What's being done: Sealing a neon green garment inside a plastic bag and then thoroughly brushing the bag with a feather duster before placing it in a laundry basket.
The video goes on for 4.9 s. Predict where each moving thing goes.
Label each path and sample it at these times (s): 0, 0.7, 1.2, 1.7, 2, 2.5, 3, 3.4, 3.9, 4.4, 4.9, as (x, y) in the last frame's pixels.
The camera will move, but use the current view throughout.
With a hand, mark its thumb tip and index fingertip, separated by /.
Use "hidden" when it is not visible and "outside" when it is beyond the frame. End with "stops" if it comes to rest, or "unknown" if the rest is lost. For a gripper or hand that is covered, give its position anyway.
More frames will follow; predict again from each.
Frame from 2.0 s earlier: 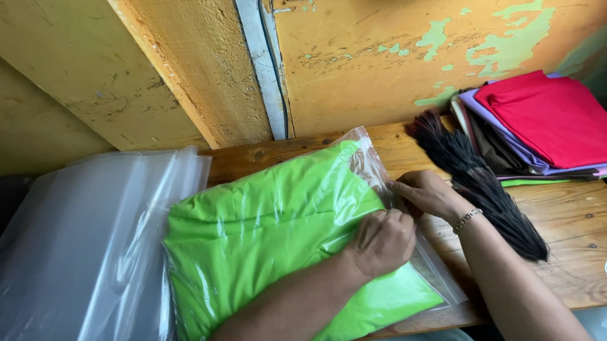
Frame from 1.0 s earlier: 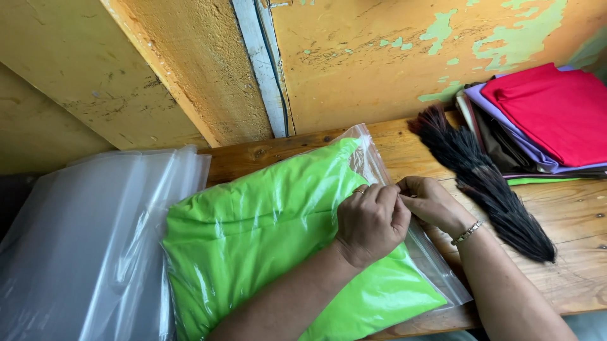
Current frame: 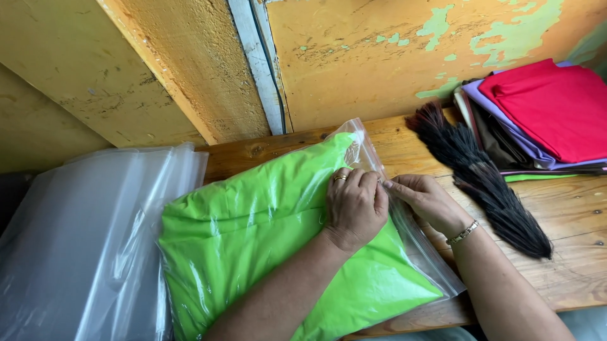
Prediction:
left hand: (378, 184)/(378, 179) (374, 190)/(368, 190) (374, 190)/(369, 190) (374, 191)/(369, 191) (375, 192)/(371, 190) (378, 197)/(374, 194) (379, 197)/(374, 195) (379, 198)/(374, 195) (379, 199)/(374, 195) (382, 201)/(377, 198) (378, 191)/(375, 185)
right hand: (389, 186)/(388, 197) (382, 188)/(381, 192) (383, 187)/(383, 190) (377, 176)/(376, 179) (379, 180)/(380, 182) (382, 179)/(381, 182) (379, 175)/(380, 177) (375, 173)/(375, 175) (367, 161)/(367, 168) (366, 157)/(365, 162) (387, 188)/(392, 196)

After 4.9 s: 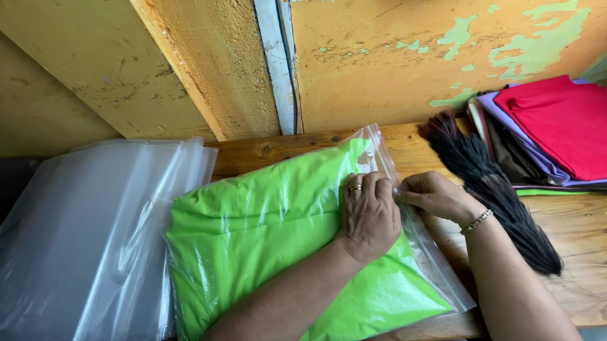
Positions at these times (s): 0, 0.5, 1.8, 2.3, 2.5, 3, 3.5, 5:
left hand: (391, 198)/(389, 192) (389, 197)/(388, 189) (383, 207)/(385, 182) (379, 206)/(382, 181) (379, 209)/(382, 182) (376, 210)/(381, 181) (379, 205)/(384, 179) (380, 204)/(383, 177)
right hand: (398, 195)/(402, 204) (399, 188)/(399, 199) (395, 207)/(398, 210) (400, 208)/(403, 214) (400, 209)/(404, 212) (407, 226)/(408, 237) (410, 238)/(425, 258) (462, 295)/(469, 319)

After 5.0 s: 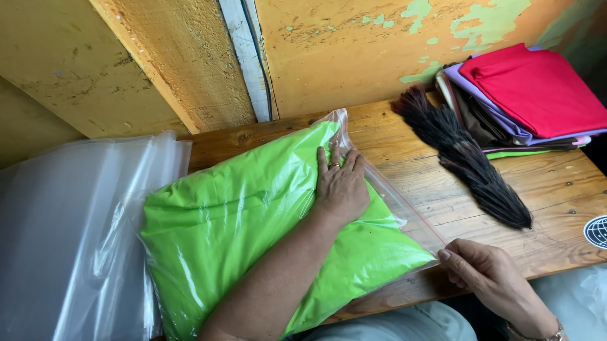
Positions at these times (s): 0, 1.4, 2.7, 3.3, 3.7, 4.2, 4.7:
left hand: (360, 178)/(361, 153) (360, 183)/(365, 156) (363, 183)/(364, 156) (370, 183)/(373, 156) (369, 189)/(361, 159) (366, 189)/(362, 160) (372, 184)/(365, 158)
right hand: (444, 254)/(452, 277) (432, 260)/(453, 273) (404, 220)/(428, 233) (435, 275)/(460, 287) (401, 192)/(389, 176) (390, 198)/(373, 180) (453, 289)/(409, 250)

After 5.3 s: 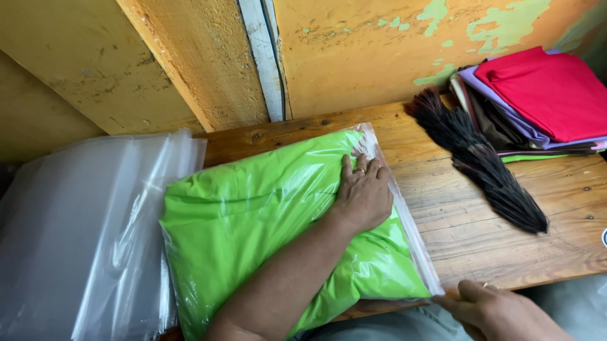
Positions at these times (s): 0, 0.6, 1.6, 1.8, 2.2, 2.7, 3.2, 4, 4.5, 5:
clear zip bag with neon green garment: (294, 232) (297, 237) (297, 231) (298, 232) (296, 231) (295, 229) (324, 223) (355, 211) (377, 221) (369, 216)
left hand: (390, 187)/(386, 171) (405, 216)/(388, 202) (414, 213)/(389, 193) (412, 211)/(387, 193) (412, 210)/(385, 195) (389, 170)/(373, 164) (382, 143)/(366, 135) (352, 204)/(323, 176) (360, 270)/(330, 250) (343, 151)/(330, 135)
right hand: (458, 321)/(427, 299) (412, 202)/(392, 193) (390, 174)/(370, 155) (393, 153)/(366, 137) (383, 168)/(371, 160) (413, 232)/(412, 194) (444, 200)/(434, 196) (374, 208)/(387, 168) (396, 187)/(397, 146) (360, 156)/(375, 131)

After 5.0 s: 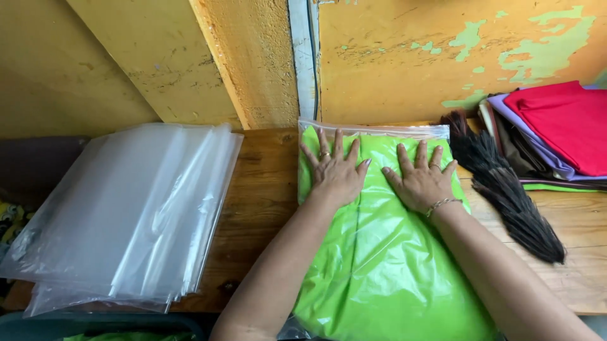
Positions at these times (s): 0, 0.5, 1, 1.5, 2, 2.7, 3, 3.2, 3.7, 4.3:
clear zip bag with neon green garment: (384, 223) (381, 218) (379, 219) (381, 212) (380, 209) (366, 206) (359, 205) (357, 211) (353, 210) (362, 228)
left hand: (366, 158)/(356, 143) (361, 162)/(354, 147) (362, 165)/(354, 148) (351, 174)/(337, 163) (376, 206)/(356, 169) (356, 190)/(349, 148) (369, 267)/(366, 196) (289, 225)/(339, 201) (349, 183)/(334, 155) (359, 215)/(348, 181)
right hand: (382, 167)/(399, 146) (379, 167)/(398, 145) (380, 175)/(396, 153) (395, 193)/(414, 151) (374, 219)/(385, 178) (435, 172)/(466, 147) (434, 178)/(443, 171) (451, 269)/(475, 282) (377, 192)/(386, 162) (406, 223)/(404, 196)

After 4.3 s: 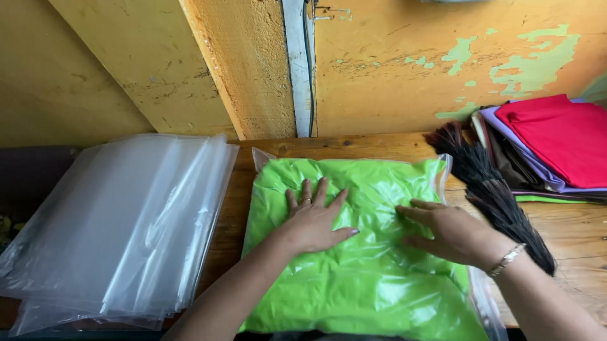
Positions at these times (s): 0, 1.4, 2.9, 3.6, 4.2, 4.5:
clear zip bag with neon green garment: (358, 242) (365, 243) (379, 220) (375, 228) (372, 220) (378, 221)
black feather duster: (490, 193) (490, 193) (532, 153) (473, 171) (417, 176) (399, 190)
left hand: (355, 230)/(344, 194) (349, 176)/(330, 159) (377, 234)/(361, 198) (384, 249)/(367, 205) (376, 256)/(344, 194) (375, 258)/(343, 196)
right hand: (403, 237)/(399, 208) (385, 190)/(396, 163) (558, 215)/(553, 207) (506, 228)/(499, 194) (463, 226)/(449, 196) (445, 234)/(439, 214)

